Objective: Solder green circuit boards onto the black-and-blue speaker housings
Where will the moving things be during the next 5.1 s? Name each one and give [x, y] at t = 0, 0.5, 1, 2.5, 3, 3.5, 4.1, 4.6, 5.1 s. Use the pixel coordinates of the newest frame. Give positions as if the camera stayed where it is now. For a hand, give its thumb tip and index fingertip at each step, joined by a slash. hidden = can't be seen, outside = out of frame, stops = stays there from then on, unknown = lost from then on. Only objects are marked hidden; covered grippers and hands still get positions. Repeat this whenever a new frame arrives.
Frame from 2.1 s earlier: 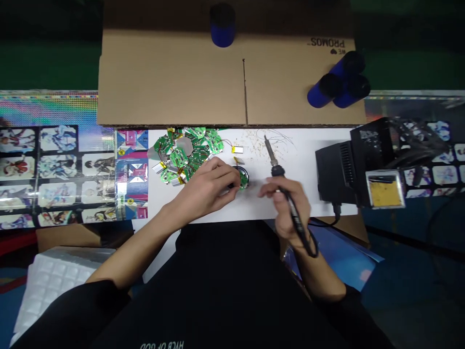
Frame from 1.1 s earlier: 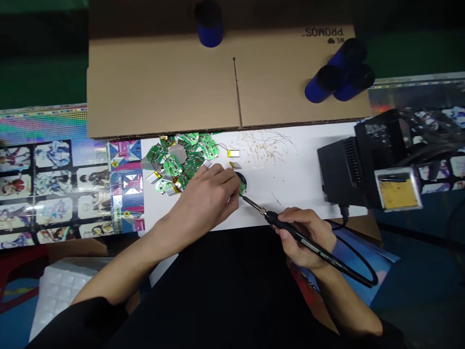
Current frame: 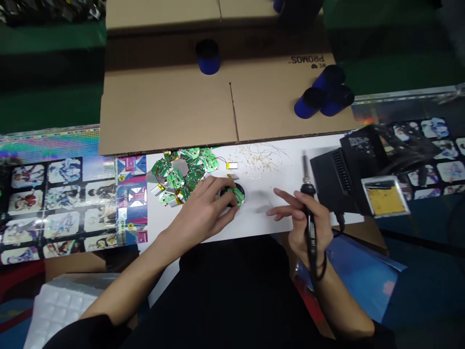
soldering iron: [310, 206] [259, 166] [244, 175] [337, 186] [296, 196] [306, 191] [269, 198] [263, 195] [263, 190]
speaker housing with circuit board: [234, 195] [200, 199] [29, 90] [6, 103] stops
black-and-blue speaker housing: [208, 56] [208, 56] [208, 56] [232, 201] [245, 204] [234, 197] [233, 190] stops
green circuit board: [209, 161] [209, 161] [209, 161] [272, 212] [259, 203] [274, 193] [246, 206] [234, 197] [235, 195]
left hand: [236, 206]/[234, 205] [197, 208]/[186, 207] [66, 89]/[43, 100] [247, 198]/[252, 200] [245, 202]/[261, 203] [241, 209]/[240, 185] [232, 200]/[230, 198] [229, 196]/[226, 196] [234, 201]/[232, 200]
right hand: [291, 210]/[297, 196] [241, 179]/[236, 173] [235, 181]/[227, 178] [296, 193]/[309, 195] [248, 216]/[272, 193] [269, 206]/[286, 188] [251, 216]/[246, 202] [241, 207]/[237, 196] [236, 199]/[245, 190]

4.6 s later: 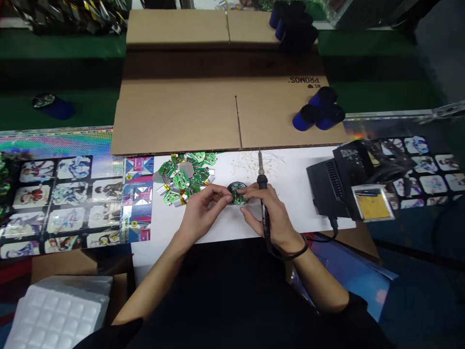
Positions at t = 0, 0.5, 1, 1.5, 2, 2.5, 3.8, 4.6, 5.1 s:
soldering iron: [264, 197] [265, 192] [269, 193] [266, 192] [267, 198] [303, 204] [299, 206] [264, 199] [293, 246]
right hand: [243, 208]/[241, 197] [239, 200]/[248, 192] [238, 198]/[253, 189] [244, 205]/[248, 200] [247, 212]/[246, 206] [289, 198]/[288, 195] [284, 203]/[285, 200] [249, 206]/[247, 193] [278, 238]/[278, 228]

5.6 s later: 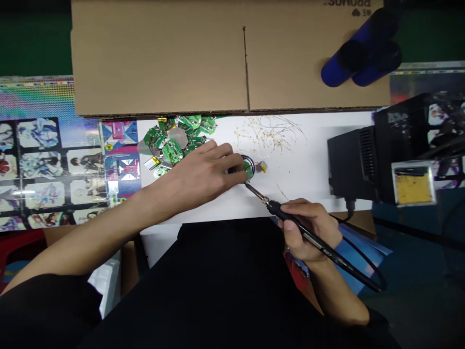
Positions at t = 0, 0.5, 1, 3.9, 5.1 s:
soldering iron: [302, 230] [307, 233] [325, 231] hidden [309, 186]
black-and-blue speaker housing: [246, 167] [246, 167] [247, 167] outside outside
green circuit board: [247, 170] [248, 169] [249, 169] outside outside
trio of black-and-blue speaker housings: [363, 52] [363, 52] [363, 52] [363, 52] [327, 57]
bunch of black-and-blue speaker housings: hidden hidden hidden [255, 18] [191, 55]
left hand: [235, 174]/[238, 178] [236, 176]/[236, 180] [237, 174]/[236, 179] [289, 20]/[281, 12] [331, 88]/[348, 60]
right hand: [281, 219]/[283, 209] [287, 221]/[288, 211] [306, 218]/[309, 210] unknown

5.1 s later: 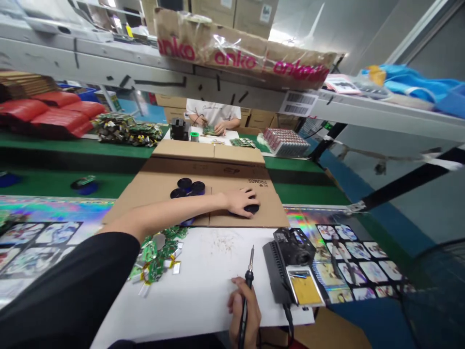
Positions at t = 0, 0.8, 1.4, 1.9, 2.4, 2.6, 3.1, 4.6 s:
soldering iron: [247, 289] [234, 224] [218, 262] [241, 290] [244, 292] [248, 298] [247, 298] [259, 312]
black-and-blue speaker housing: hidden [213, 210] [200, 261] [203, 270] stops
trio of black-and-blue speaker housings: [249, 203] [204, 204] stops
left hand: [252, 217]/[258, 205] [170, 262]/[175, 255] [173, 273]/[180, 261] [223, 260]/[230, 239] [230, 270]/[230, 241] [231, 270]/[231, 241] [234, 271]/[227, 242] [237, 251]/[238, 252]
right hand: [237, 296]/[234, 281] [220, 230]/[221, 223] [202, 273]/[205, 268] [223, 298]/[225, 293] [227, 300]/[229, 296] [231, 302]/[232, 297] [231, 301]/[232, 297] [254, 321]/[258, 302]

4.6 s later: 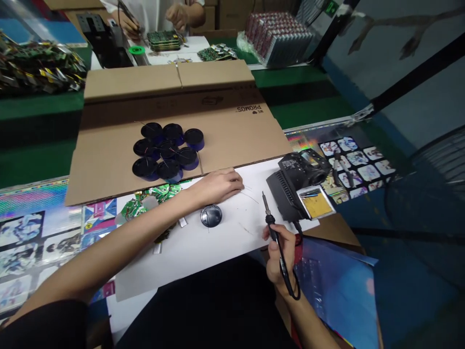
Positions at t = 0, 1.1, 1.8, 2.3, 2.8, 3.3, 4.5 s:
soldering iron: [275, 234] [271, 228] [273, 221] [269, 223] [243, 217] [242, 208] [227, 219]
green circuit board: hidden hidden hidden hidden hidden [166, 195] [209, 226]
pile of thin wire scraps: [238, 186] [241, 181] [222, 186] stops
left hand: [241, 190]/[242, 191] [241, 184]/[241, 182] [173, 194]/[167, 211] [162, 231]/[166, 221] [175, 216]/[179, 206] [167, 199]/[159, 196] [205, 219]/[202, 218]
right hand: [271, 241]/[272, 227] [265, 231]/[266, 220] [267, 220]/[273, 212] [261, 223]/[269, 214] [234, 225]/[226, 223] [220, 220]/[224, 214] [212, 235]/[211, 228]

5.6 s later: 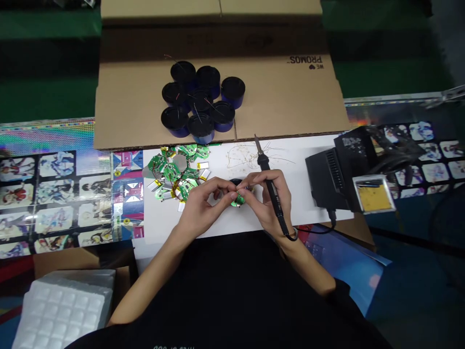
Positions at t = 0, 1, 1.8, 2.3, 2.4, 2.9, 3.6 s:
soldering iron: [268, 181] [268, 183] [300, 196] [302, 219] [300, 220] [295, 217] [295, 211]
left hand: [237, 193]/[236, 192] [237, 196]/[236, 194] [231, 201]/[234, 203] stops
right hand: [238, 190]/[256, 182] [242, 195]/[251, 191] [312, 202]/[302, 176] [276, 214]/[280, 205] [274, 214]/[277, 207] [270, 213]/[272, 208] [284, 210]/[290, 197]

